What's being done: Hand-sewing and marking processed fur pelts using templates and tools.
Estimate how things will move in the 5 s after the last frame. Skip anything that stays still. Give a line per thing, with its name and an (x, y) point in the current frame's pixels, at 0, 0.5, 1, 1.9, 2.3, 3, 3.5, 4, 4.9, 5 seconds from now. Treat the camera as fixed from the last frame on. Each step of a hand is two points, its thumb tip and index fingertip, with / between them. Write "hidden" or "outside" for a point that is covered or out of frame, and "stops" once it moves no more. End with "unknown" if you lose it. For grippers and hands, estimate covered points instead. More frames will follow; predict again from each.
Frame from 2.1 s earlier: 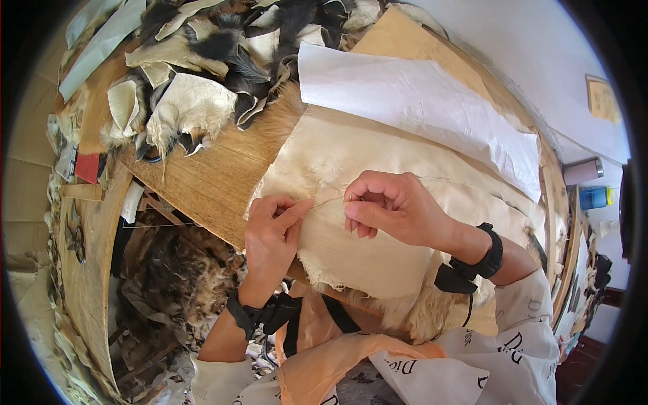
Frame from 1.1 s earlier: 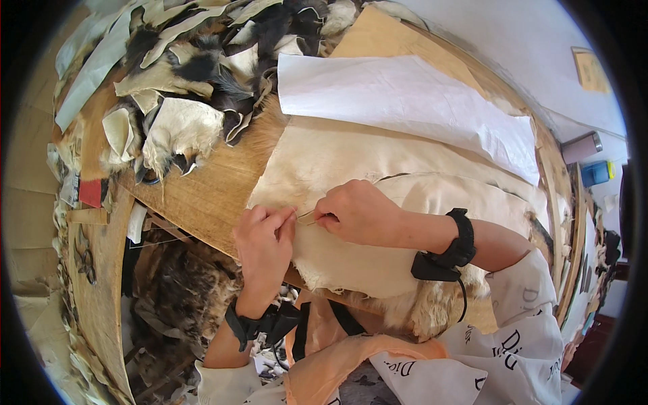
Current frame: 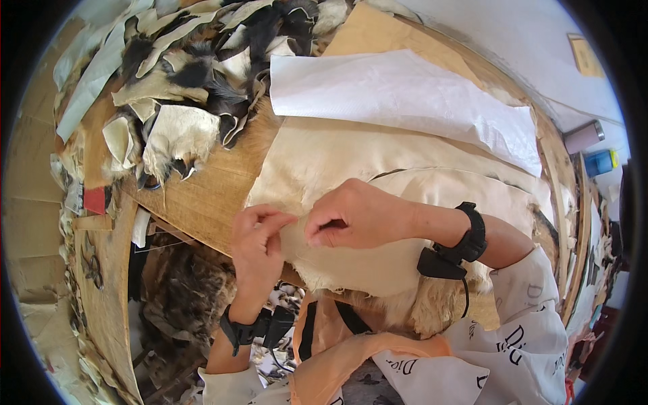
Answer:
cream fur pelt: (425, 197) (427, 204) (429, 196) (429, 219) (427, 220) (423, 215) (427, 215) (432, 209) stops
sewing needle with white thread: (307, 237) (323, 231) (335, 240) hidden hidden hidden hidden (362, 259) (335, 225) (331, 220)
left hand: (276, 228)/(287, 213) (293, 220)/(293, 215) (294, 216)/(292, 215) (296, 215)/(295, 212) (295, 215)/(293, 213) (286, 233)/(293, 219) (292, 217)/(289, 213) (319, 235)/(322, 219) (313, 210)/(321, 204) (319, 220)/(322, 214)
right hand: (322, 235)/(314, 232) (334, 228)/(331, 224) (347, 241)/(351, 236) (337, 248)/(341, 239) (341, 259)/(340, 251) (328, 241)/(328, 237) (356, 243)/(352, 241) (376, 256)/(377, 256) (336, 259)/(334, 254) (344, 231)/(344, 223)

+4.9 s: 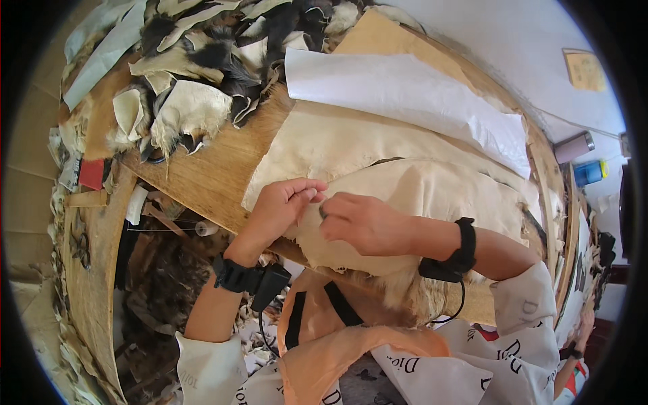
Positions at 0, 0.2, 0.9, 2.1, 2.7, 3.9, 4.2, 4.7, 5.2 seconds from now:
sewing needle with white thread: (337, 204) (333, 200) (360, 228) hidden hidden (151, 225) (171, 271) (239, 312) (311, 315)
left hand: (315, 192)/(322, 188) (321, 201)/(323, 197) (350, 231)/(361, 218) (185, 357)/(185, 355) (176, 347)/(177, 345) outside (153, 349)/(152, 346) (233, 300)/(231, 296) (260, 317)/(261, 312)
right hand: (336, 239)/(335, 234) (346, 209)/(347, 201) (371, 235)/(370, 232) (168, 229)/(166, 217) (168, 201)/(171, 198) (152, 220)/(152, 223) (176, 276)/(177, 278) (241, 324)/(245, 322) (317, 320)/(313, 322)

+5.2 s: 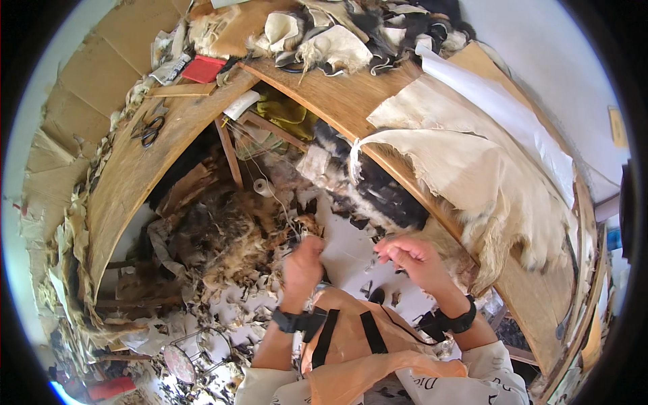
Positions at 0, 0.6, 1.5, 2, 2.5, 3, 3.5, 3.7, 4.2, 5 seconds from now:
sewing needle with white thread: (373, 258) (416, 270) (418, 273) (431, 273) (436, 285) (433, 291) (433, 293) (433, 293) (430, 282) (412, 270)
left hand: (311, 255)/(315, 248) (386, 267)/(384, 258) (414, 261)/(409, 271) (408, 258)/(397, 272) (433, 286)/(441, 269) (429, 291)/(439, 275) (432, 296)/(440, 280) (431, 296)/(441, 279) (419, 286)/(432, 274) (406, 276)/(406, 271)
right hand: (389, 250)/(381, 256) (421, 279)/(412, 284) (427, 280)/(427, 271) (440, 281)/(444, 274) (441, 284)/(452, 279) (437, 290)/(449, 283) (440, 295)/(452, 288) (440, 294)/(449, 290) (440, 286)/(447, 279) (426, 286)/(419, 274)

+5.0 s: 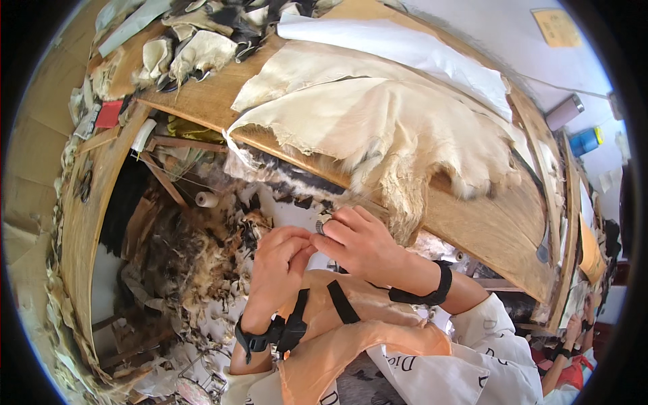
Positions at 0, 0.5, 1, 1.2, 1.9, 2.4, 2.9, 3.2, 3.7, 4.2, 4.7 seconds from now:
cream fur pelt: (390, 134) (390, 134) (390, 134) (390, 134) (390, 134) (390, 134) (419, 133) (415, 132) (418, 135) (426, 136) (411, 124)
sewing needle with white thread: (311, 239) (355, 202) (295, 172) (265, 160) (295, 160) (472, 290) (533, 345) (530, 321) (522, 282) hidden hidden
left hand: (309, 246)/(308, 241) (318, 241)/(326, 253) (185, 231)/(196, 244) (161, 226)/(172, 237) (161, 184)/(166, 191) (223, 120)/(233, 118) (390, 190)/(404, 170) (370, 174)/(379, 167) (366, 210)/(377, 174) (371, 203)/(393, 190) (339, 175)/(366, 150)
right hand: (332, 251)/(316, 240) (397, 178)/(390, 176) (512, 102)/(505, 81) (519, 86)/(513, 65) (590, 160)/(588, 162) (559, 315)/(560, 308) (569, 339)/(570, 335) (558, 275)/(558, 274) (553, 255)/(551, 255) (536, 238)/(543, 236) (540, 242)/(541, 240)

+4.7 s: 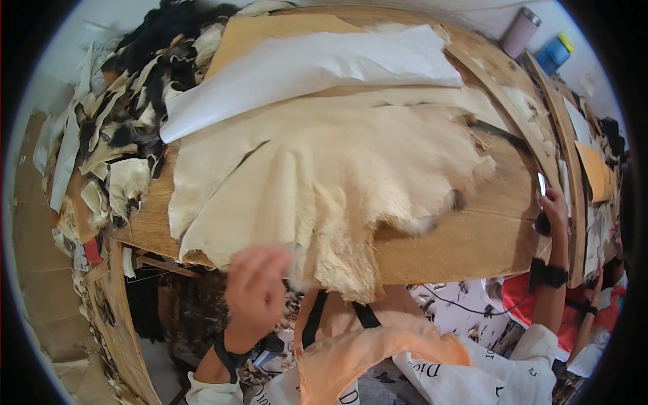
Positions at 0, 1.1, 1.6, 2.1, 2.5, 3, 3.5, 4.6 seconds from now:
cream fur pelt: (329, 182) (319, 183) (337, 177) (326, 181) (331, 172) (329, 169) (318, 165) (359, 162)
metal fur knife: (543, 202) (361, 187) (365, 193) (361, 201) (379, 214) (362, 218) (326, 193) (308, 157)
left hand: (276, 281)/(286, 252) (198, 229)/(205, 205) (338, 285)/(345, 253) (331, 274)/(346, 249) (310, 261)/(328, 243) (310, 263)/(328, 247) (311, 259)/(320, 246) (152, 221)/(142, 203)
right hand: (541, 198)/(542, 192) (350, 194)/(338, 196) (342, 207)/(335, 202) (340, 214)/(330, 212) (355, 227)/(343, 218) (341, 231)/(334, 223) (318, 211)/(312, 202) (290, 176)/(288, 172)

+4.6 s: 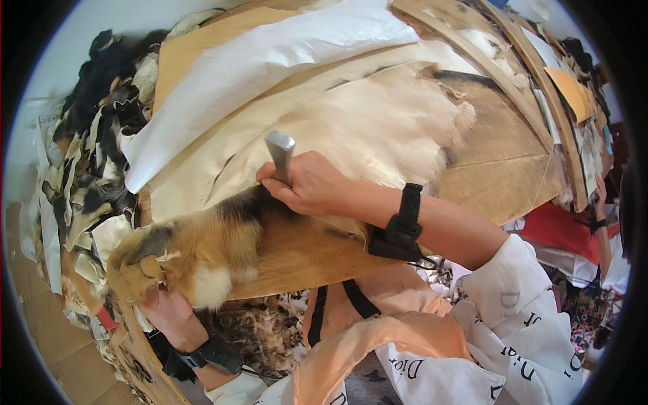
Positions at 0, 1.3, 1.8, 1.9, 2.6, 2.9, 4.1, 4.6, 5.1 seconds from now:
cream fur pelt: (334, 147) (363, 163) (307, 171) (304, 172) (307, 182) (308, 177) (311, 178) (319, 167) (315, 168)
metal fur knife: (280, 160) (434, 122) (440, 122) (448, 111) (388, 141) (387, 155) (402, 118) (270, 298) (286, 242)
left hand: (148, 273)/(132, 259) (263, 227)/(244, 195) (322, 207)/(306, 182) (260, 212)/(247, 183) (282, 235)/(259, 190) (297, 248)/(276, 199) (303, 234)/(279, 199) (307, 240)/(299, 219) (312, 233)/(297, 221)
right hand: (268, 184)/(264, 181) (421, 128)/(423, 128) (431, 130)/(429, 121) (438, 119)/(439, 109) (385, 150)/(387, 140) (388, 162)/(388, 153) (400, 133)/(401, 120) (306, 289)/(284, 273) (354, 221)/(338, 213)

